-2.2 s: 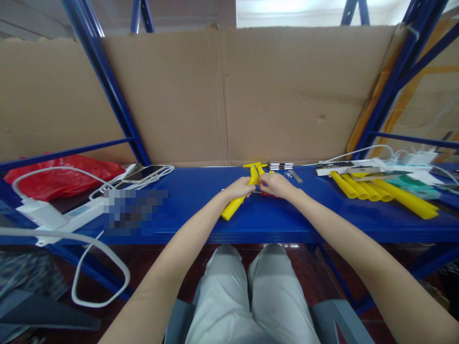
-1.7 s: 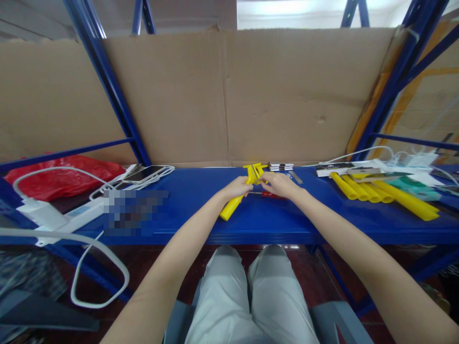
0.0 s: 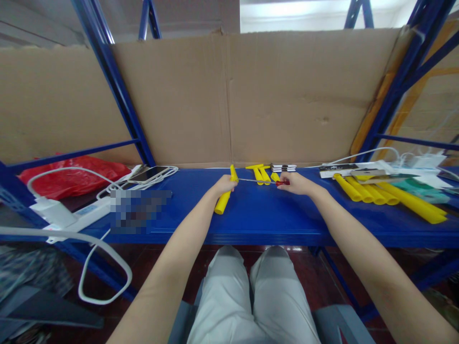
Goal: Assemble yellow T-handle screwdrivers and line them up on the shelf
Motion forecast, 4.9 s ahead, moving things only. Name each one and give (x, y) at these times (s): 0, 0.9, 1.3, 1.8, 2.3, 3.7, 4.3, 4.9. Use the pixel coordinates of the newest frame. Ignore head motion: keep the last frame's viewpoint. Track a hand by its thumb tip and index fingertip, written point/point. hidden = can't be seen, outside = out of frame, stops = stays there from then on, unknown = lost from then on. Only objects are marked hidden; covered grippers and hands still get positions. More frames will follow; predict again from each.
yellow plastic T-handle: (227, 192) (227, 193) (227, 194) (227, 193) (227, 193) (227, 194) (234, 194) (241, 197)
red-handled screwdriver: (270, 183) (270, 183) (270, 183) (271, 182) (271, 182) (271, 188) (263, 192) (266, 190)
left hand: (235, 186)/(237, 186) (235, 187)/(237, 188) (235, 188)/(237, 189) (235, 188)/(237, 189) (235, 188)/(237, 190) (235, 188)/(237, 189) (244, 188)/(247, 187) (253, 192)/(255, 190)
right hand: (278, 186)/(282, 185) (282, 186)/(281, 183) (281, 186)/(281, 182) (282, 185)/(281, 183) (282, 186)/(281, 185) (280, 190)/(283, 188) (264, 190)/(261, 186) (262, 184)/(262, 185)

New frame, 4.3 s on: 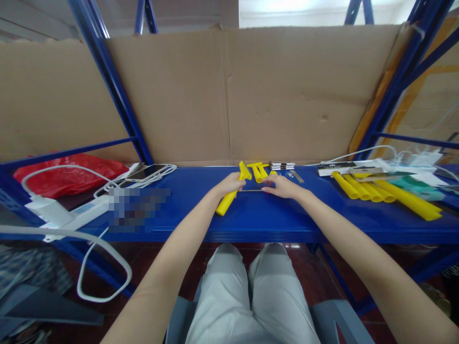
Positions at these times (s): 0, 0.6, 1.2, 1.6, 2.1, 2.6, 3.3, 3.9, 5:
yellow plastic T-handle: (232, 192) (240, 195) (240, 196) (240, 196) (239, 196) (239, 196) (239, 196) (246, 189) (277, 180)
left hand: (243, 186)/(246, 185) (251, 190)/(254, 188) (252, 191)/(255, 189) (251, 191)/(254, 190) (250, 192)/(252, 190) (250, 192)/(253, 190) (250, 191)/(252, 189) (260, 178)/(261, 180) (284, 169)/(285, 171)
right hand: (262, 188)/(259, 184) (261, 182)/(260, 183) (261, 182)/(261, 185) (262, 182)/(261, 186) (296, 174)/(294, 176) (295, 177)/(293, 180) (295, 173)/(294, 175) stops

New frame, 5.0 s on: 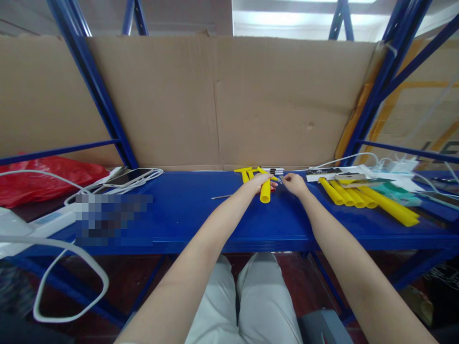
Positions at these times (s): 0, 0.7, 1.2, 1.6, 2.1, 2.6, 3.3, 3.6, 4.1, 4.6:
yellow plastic T-handle: (266, 186) (222, 180) (216, 187) (217, 188) (218, 188) (219, 190) (220, 194) (216, 194) (212, 192) (211, 192)
red-handled screwdriver: (240, 194) (240, 194) (240, 194) (240, 194) (240, 194) (240, 194) (240, 194) (240, 194) (241, 195) (245, 179)
left hand: (273, 175)/(274, 177) (227, 166)/(231, 166) (220, 173)/(222, 172) (222, 173)/(223, 173) (222, 173)/(224, 173) (226, 175)/(228, 175) (232, 182)/(233, 181) (226, 184)/(223, 177) (221, 184)/(215, 175) (220, 183)/(215, 175)
right hand: (284, 180)/(281, 181) (280, 187)/(270, 188) (281, 186)/(270, 186) (278, 184)/(268, 181) (276, 182)/(265, 180) (277, 183)/(268, 182) (279, 182)/(266, 178) (276, 177)/(268, 173) (256, 196)/(255, 194) (263, 184)/(264, 183)

